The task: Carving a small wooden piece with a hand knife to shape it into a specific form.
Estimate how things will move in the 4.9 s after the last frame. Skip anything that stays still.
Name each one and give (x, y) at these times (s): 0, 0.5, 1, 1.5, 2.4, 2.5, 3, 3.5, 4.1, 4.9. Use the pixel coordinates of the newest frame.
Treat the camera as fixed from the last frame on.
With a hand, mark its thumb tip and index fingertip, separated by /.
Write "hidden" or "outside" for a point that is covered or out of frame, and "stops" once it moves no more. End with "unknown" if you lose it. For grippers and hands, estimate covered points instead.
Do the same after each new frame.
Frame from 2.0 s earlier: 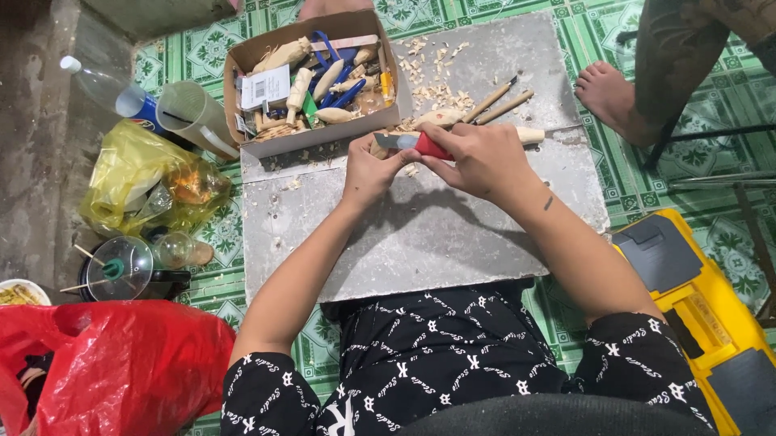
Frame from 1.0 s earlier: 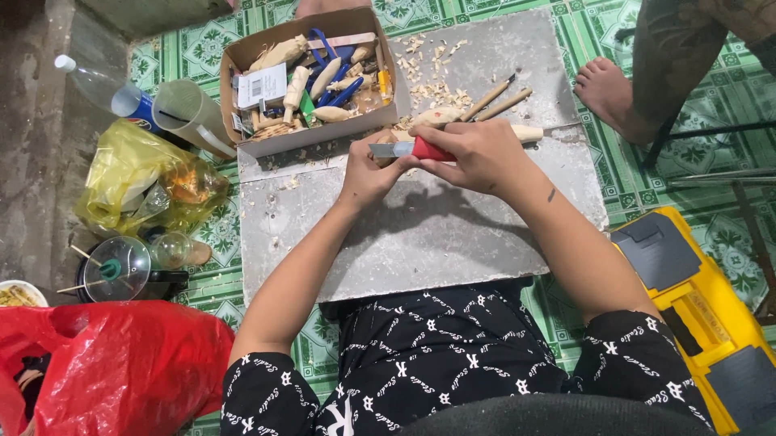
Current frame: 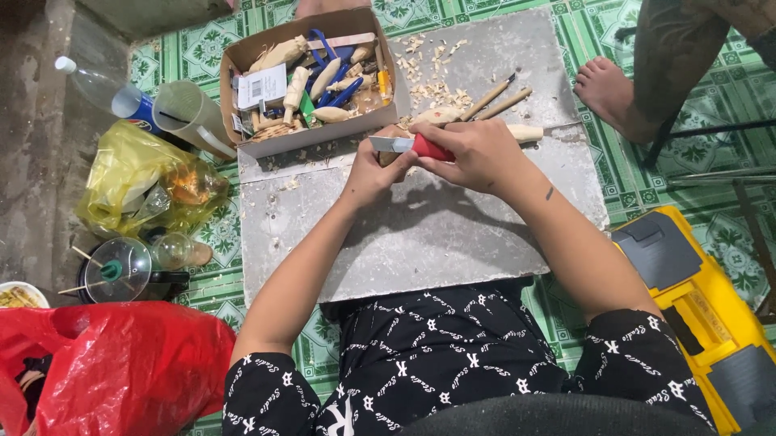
red-handled utility knife: (424, 147) (426, 149) (427, 138) (425, 150) (431, 135) (430, 134) (436, 123) (437, 124) (435, 125) (425, 148)
small rounded wooden piece: (387, 154) (383, 155) (376, 145) (384, 155) (372, 145) (369, 145) (381, 140) (382, 140) (383, 140) (384, 154)
left hand: (421, 151)/(413, 154) (425, 153)/(403, 164) (418, 139)/(390, 155) (427, 159)/(405, 169) (409, 135)/(386, 160) (407, 135)/(384, 158) (394, 132)/(396, 127) (394, 130)/(392, 116) (394, 130)/(392, 118) (421, 153)/(407, 154)
right hand: (421, 158)/(418, 133) (423, 159)/(418, 133) (420, 150)/(421, 121) (420, 163)/(415, 135) (428, 144)/(428, 115) (428, 145)/(428, 115) (429, 136)/(432, 109) (433, 138)/(435, 112) (432, 140)/(433, 114) (421, 163)/(419, 136)

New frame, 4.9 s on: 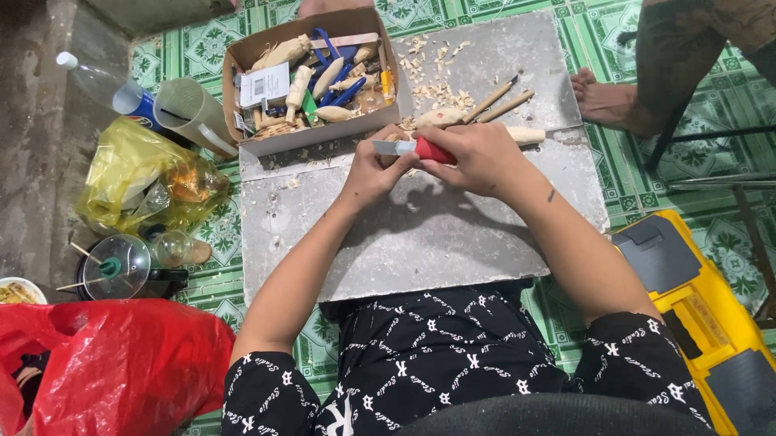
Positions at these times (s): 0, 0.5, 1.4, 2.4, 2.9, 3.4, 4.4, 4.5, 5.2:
red-handled utility knife: (427, 149) (429, 144) (435, 130) (425, 150) (429, 139) (428, 145) (424, 157) (424, 157) (426, 149)
left hand: (424, 153)/(409, 155) (423, 151)/(396, 165) (391, 129)/(405, 132) (429, 161)/(397, 167) (417, 144)/(387, 160) (417, 150)/(402, 147) (420, 166)/(404, 159) (420, 166)/(403, 158) (425, 157)/(391, 165)
right hand: (423, 163)/(421, 137) (425, 155)/(426, 130) (428, 144)/(430, 115) (421, 161)/(419, 135) (427, 149)/(429, 123) (421, 158)/(424, 130) (423, 170)/(419, 145) (425, 170)/(420, 145) (424, 160)/(421, 134)

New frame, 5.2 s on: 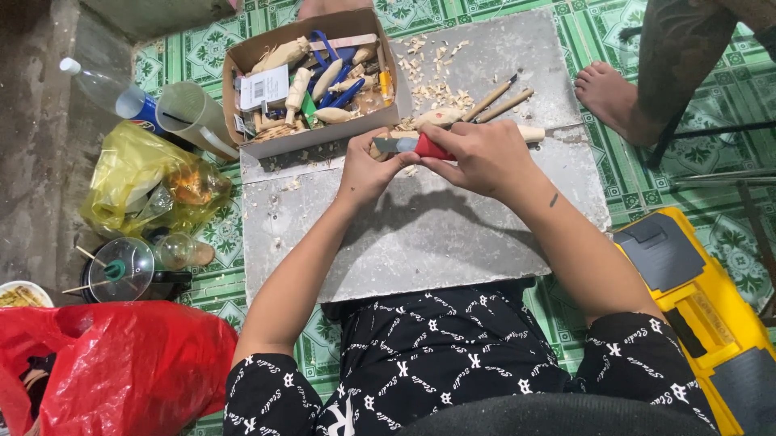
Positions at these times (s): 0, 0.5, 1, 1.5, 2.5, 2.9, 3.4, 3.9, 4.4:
red-handled utility knife: (427, 147) (428, 145) (424, 156) (428, 148) (426, 153) (430, 141) (433, 128) (432, 122) (428, 135)
small rounded wooden piece: (380, 150) (380, 149) (387, 155) (382, 154) (386, 153) (376, 150) (387, 144) (394, 134) (389, 138)
left hand: (426, 155)/(392, 163) (424, 150)/(389, 161) (424, 168)/(393, 173) (430, 159)/(387, 170) (426, 164)/(389, 170) (420, 148)/(389, 168) (405, 135)/(403, 150) (408, 132)/(408, 123) (403, 143)/(408, 122)
right hand: (425, 157)/(422, 131) (424, 157)/(424, 131) (423, 170)/(419, 144) (426, 158)/(423, 132) (424, 165)/(418, 139) (428, 151)/(425, 124) (428, 142)/(431, 112) (428, 137)/(428, 109) (425, 151)/(423, 125)

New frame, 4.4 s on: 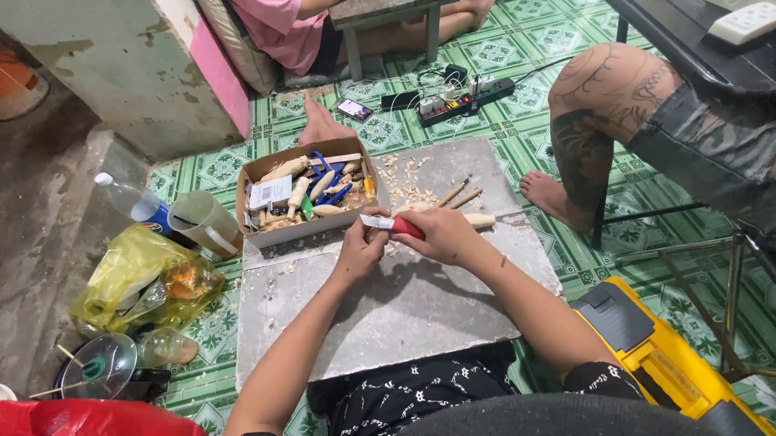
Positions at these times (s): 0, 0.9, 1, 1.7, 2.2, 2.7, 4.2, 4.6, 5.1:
small rounded wooden piece: (372, 231) (373, 234) (373, 233) (375, 233) (374, 236) (374, 234) (356, 226) (368, 227) (375, 231)
left hand: (384, 235)/(387, 219) (386, 237)/(389, 216) (386, 237)/(389, 219) (387, 239)/(391, 226) (387, 241)/(392, 227) (396, 241)/(392, 238) (390, 222)/(366, 239) (397, 222)/(382, 229) (391, 228)/(387, 218)

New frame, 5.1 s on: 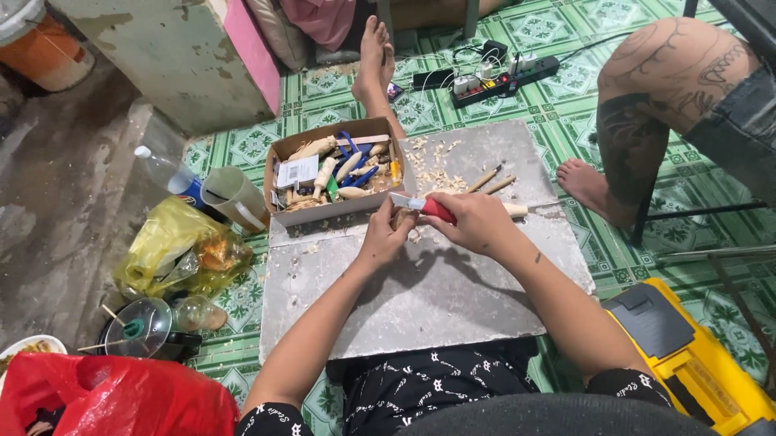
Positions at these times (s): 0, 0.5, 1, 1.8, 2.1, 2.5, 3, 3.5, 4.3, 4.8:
left hand: (417, 215)/(413, 204) (415, 217)/(415, 209) (413, 218)/(418, 217) (422, 227)/(417, 225) (425, 228)/(411, 231) (425, 229)/(410, 232) (429, 230)/(405, 234) (428, 221)/(407, 227) (429, 233)/(405, 238) (424, 216)/(399, 230)
right hand: (432, 220)/(431, 198) (430, 222)/(430, 202) (430, 226)/(428, 205) (428, 231)/(422, 211) (426, 233)/(423, 214) (427, 234)/(424, 216) (428, 230)/(425, 210) (429, 227)/(426, 204) (430, 232)/(423, 210) (431, 223)/(430, 201)

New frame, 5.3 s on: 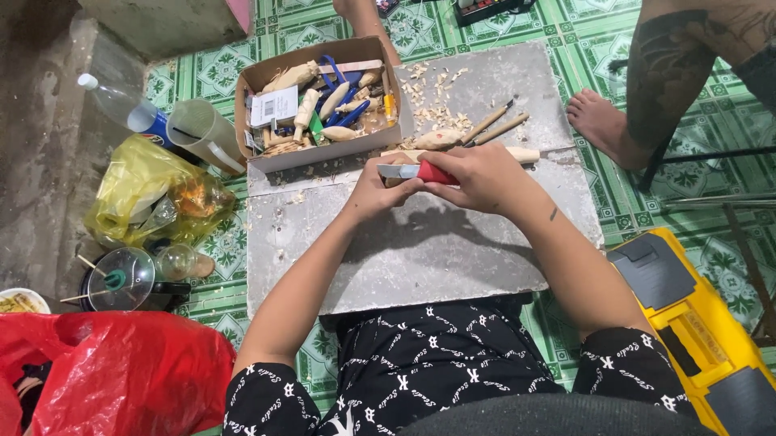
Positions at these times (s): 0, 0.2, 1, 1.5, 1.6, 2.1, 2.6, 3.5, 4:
red-handled utility knife: (429, 172) (429, 174) (429, 173) (431, 166) (433, 161) (438, 149) (435, 154) (430, 171) (435, 158)
small rounded wooden piece: (393, 178) (394, 180) (393, 179) (388, 171) (386, 168) (391, 167) (391, 170) (389, 177) (380, 167)
left hand: (427, 180)/(415, 181) (425, 184)/(418, 177) (429, 184)/(405, 192) (435, 177)/(398, 187) (430, 169)/(396, 186) (417, 157)/(403, 182) (412, 162)/(406, 180) (428, 182)/(397, 193) (423, 165)/(391, 186)
right hand: (429, 185)/(424, 158) (427, 186)/(423, 160) (430, 184)/(426, 159) (431, 178)/(428, 150) (431, 173)/(430, 146) (437, 162)/(439, 132) (431, 168)/(435, 140) (429, 182)/(428, 156) (431, 171)/(433, 143)

